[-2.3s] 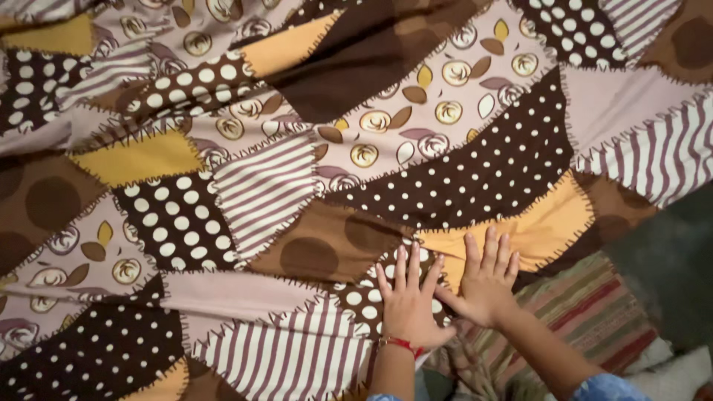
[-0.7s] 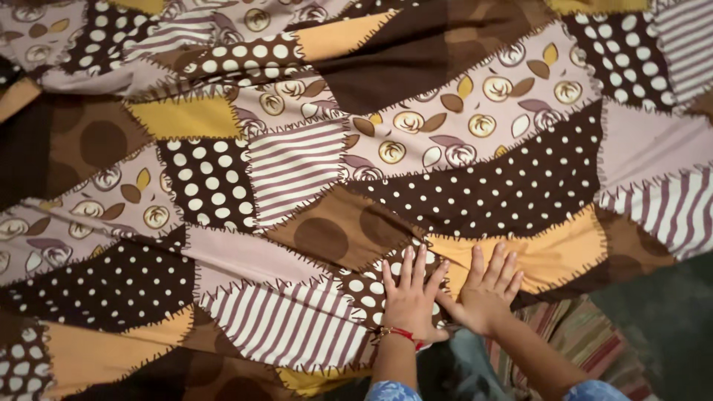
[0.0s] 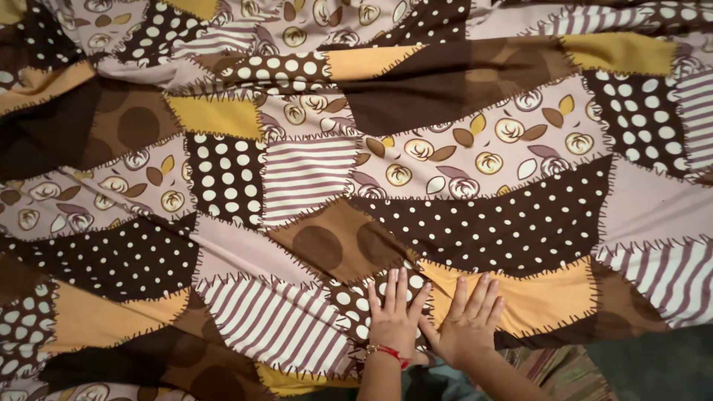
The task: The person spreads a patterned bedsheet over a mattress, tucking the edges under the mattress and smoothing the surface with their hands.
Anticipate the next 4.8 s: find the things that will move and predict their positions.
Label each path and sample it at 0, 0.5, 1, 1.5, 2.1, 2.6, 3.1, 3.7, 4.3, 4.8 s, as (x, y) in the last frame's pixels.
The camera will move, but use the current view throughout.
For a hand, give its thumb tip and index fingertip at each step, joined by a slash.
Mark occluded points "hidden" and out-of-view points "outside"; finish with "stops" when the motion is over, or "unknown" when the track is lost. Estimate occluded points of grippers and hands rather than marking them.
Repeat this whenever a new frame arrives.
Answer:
patchwork bedsheet: (340, 189) (340, 189) (340, 189) (340, 189) (340, 189) (324, 157) (331, 156) (336, 159) stops
left hand: (425, 361)/(425, 283) (399, 362)/(400, 281) (388, 353)/(395, 277) (390, 350)/(396, 272) (384, 338)/(397, 262) (376, 331)/(411, 307) (385, 311)/(394, 304) (379, 324)/(383, 320) (373, 328)/(381, 322) (363, 333)/(375, 318)
right hand: (423, 317)/(467, 278) (395, 315)/(442, 277) (390, 310)/(441, 275) (390, 301)/(441, 273) (416, 312)/(455, 337) (412, 316)/(409, 322) (407, 318)/(406, 320) (402, 319)/(404, 312) (368, 322)/(378, 313) (334, 344)/(352, 328)

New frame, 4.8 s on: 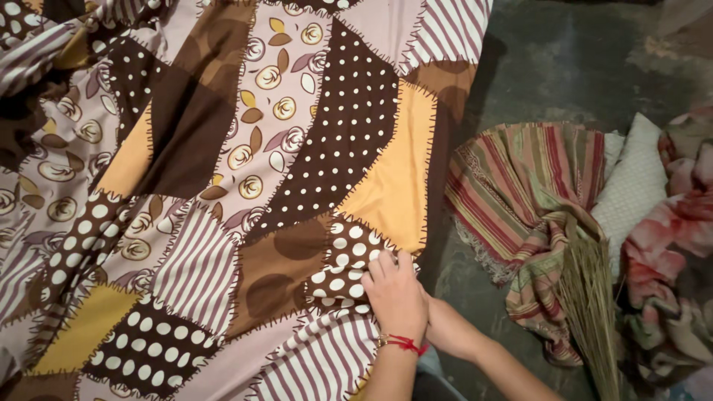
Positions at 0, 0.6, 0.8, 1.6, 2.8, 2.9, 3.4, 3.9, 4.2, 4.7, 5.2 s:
patchwork bedsheet: (228, 217) (223, 215) (226, 220) (211, 251) (201, 277) (207, 274) (200, 275) (206, 274) (208, 274) (203, 278) (201, 297)
left hand: (412, 280)/(404, 262) (421, 280)/(422, 272) (425, 290)/(413, 282) (312, 301)/(297, 269) (331, 304)/(332, 288) (341, 293)/(322, 273) (343, 283)/(310, 246) (328, 312)/(319, 280) (308, 345)/(286, 315) (320, 355)/(293, 326) (333, 357)/(303, 354)
right hand: (410, 315)/(404, 291) (405, 322)/(400, 310) (411, 322)/(412, 316) (364, 293)/(360, 251) (359, 284)/(351, 275) (353, 288)/(343, 278) (364, 277)/(371, 273) (335, 261)/(312, 234) (324, 260)/(302, 236) (322, 333)/(296, 323) (339, 350)/(293, 294)

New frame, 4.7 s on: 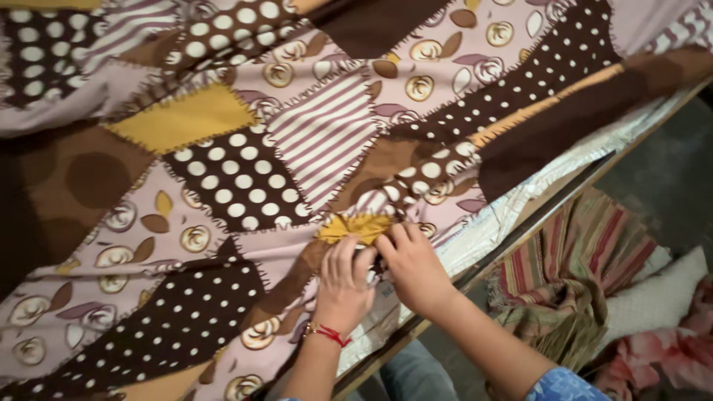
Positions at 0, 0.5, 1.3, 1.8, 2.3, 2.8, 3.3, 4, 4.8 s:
patchwork bedsheet: (317, 145) (308, 159) (295, 182) (276, 196) (256, 200) (230, 231) (200, 271) (178, 305) (159, 301)
left hand: (368, 283)/(367, 244) (379, 293)/(353, 272) (342, 332)/(336, 314) (352, 331)/(335, 282) (345, 324)/(328, 305) (281, 370)/(221, 361) (283, 373)/(230, 367) (276, 385)/(240, 366) outside
right hand: (393, 268)/(380, 244) (394, 291)/(380, 217) (375, 276)/(384, 262) (387, 285)/(390, 254) (352, 303)/(318, 255) (344, 297)/(321, 261) (275, 327)/(225, 338) (178, 371)/(128, 372) (43, 336)/(55, 338)

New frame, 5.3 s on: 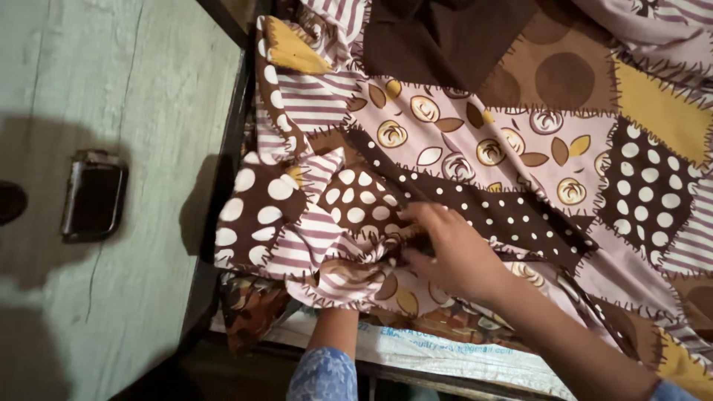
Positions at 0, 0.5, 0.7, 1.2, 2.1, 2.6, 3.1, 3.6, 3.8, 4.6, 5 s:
patchwork bedsheet: (513, 167) (512, 171) (511, 171) (512, 170) (503, 180) (465, 198) (432, 213) (458, 181) (470, 167) (485, 167) (487, 159)
red and black blanket: (286, 263) (257, 270) (244, 273) stops
left hand: (381, 248)/(370, 222) (394, 289)/(389, 267) (428, 320)/(403, 319) (395, 283)/(384, 212) (350, 285)/(349, 223) (327, 237)/(254, 245) (221, 201)/(205, 200) (401, 268)/(367, 259) (392, 215)/(338, 178) (363, 267)/(328, 261) (364, 173)/(377, 191)
right hand: (408, 253)/(406, 220) (404, 281)/(392, 222) (415, 281)/(393, 226) (446, 277)/(446, 240) (434, 286)/(424, 225) (400, 287)/(403, 245) (387, 293)/(386, 223) (417, 232)/(420, 202) (454, 155)/(462, 112) (398, 293)/(386, 247) (422, 299)/(414, 301)

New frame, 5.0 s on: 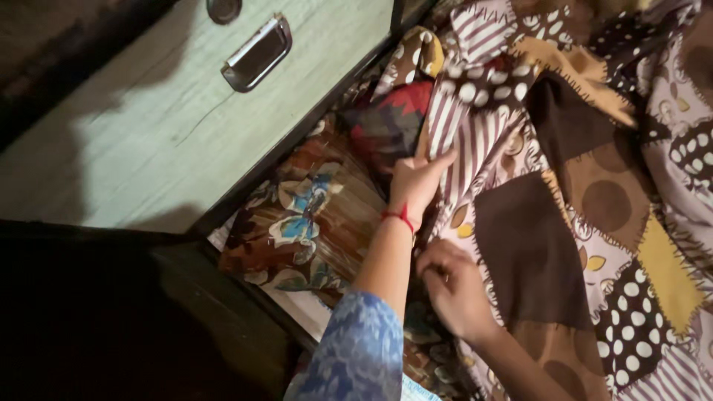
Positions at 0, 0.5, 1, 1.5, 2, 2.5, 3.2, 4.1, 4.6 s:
patchwork bedsheet: (568, 206) (567, 204) (532, 199) (522, 187) (480, 186) (479, 184) (496, 206) (497, 228) (489, 257)
left hand: (451, 155)/(442, 180) (408, 154)/(393, 125) (337, 136)/(317, 125) (399, 156)/(375, 113) (213, 178)/(189, 166) (202, 168)/(160, 151) (282, 91)/(280, 101) (332, 196)/(309, 168) (374, 232)/(345, 185)
right hand: (431, 273)/(423, 269) (393, 234)/(436, 180) (505, 160)/(551, 150) (380, 276)/(381, 231) (379, 261)/(374, 242) (335, 282)/(327, 229) (382, 211)/(381, 188) (352, 214)/(346, 160) (467, 252)/(479, 238)

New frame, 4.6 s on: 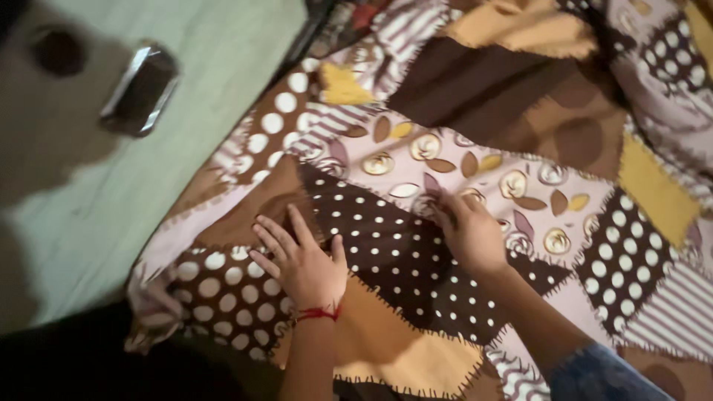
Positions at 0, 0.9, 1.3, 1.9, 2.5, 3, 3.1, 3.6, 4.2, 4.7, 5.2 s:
patchwork bedsheet: (457, 212) (510, 250) (539, 266) (557, 269) (566, 265) (566, 267) (563, 267) (566, 268) (579, 265) (574, 248) (592, 225)
left hand: (341, 235)/(293, 204) (487, 310)/(482, 259) (490, 302)/(490, 287) (472, 293)/(475, 262) outside/(595, 395) outside/(498, 366) (469, 373)/(469, 359) (499, 310)/(490, 307) (496, 312)/(491, 308) (458, 339)/(478, 321) (453, 251)/(468, 235)
right hand: (437, 215)/(443, 196) (542, 352)/(535, 337) (572, 357)/(572, 350) outside outside outside outside outside outside outside outside

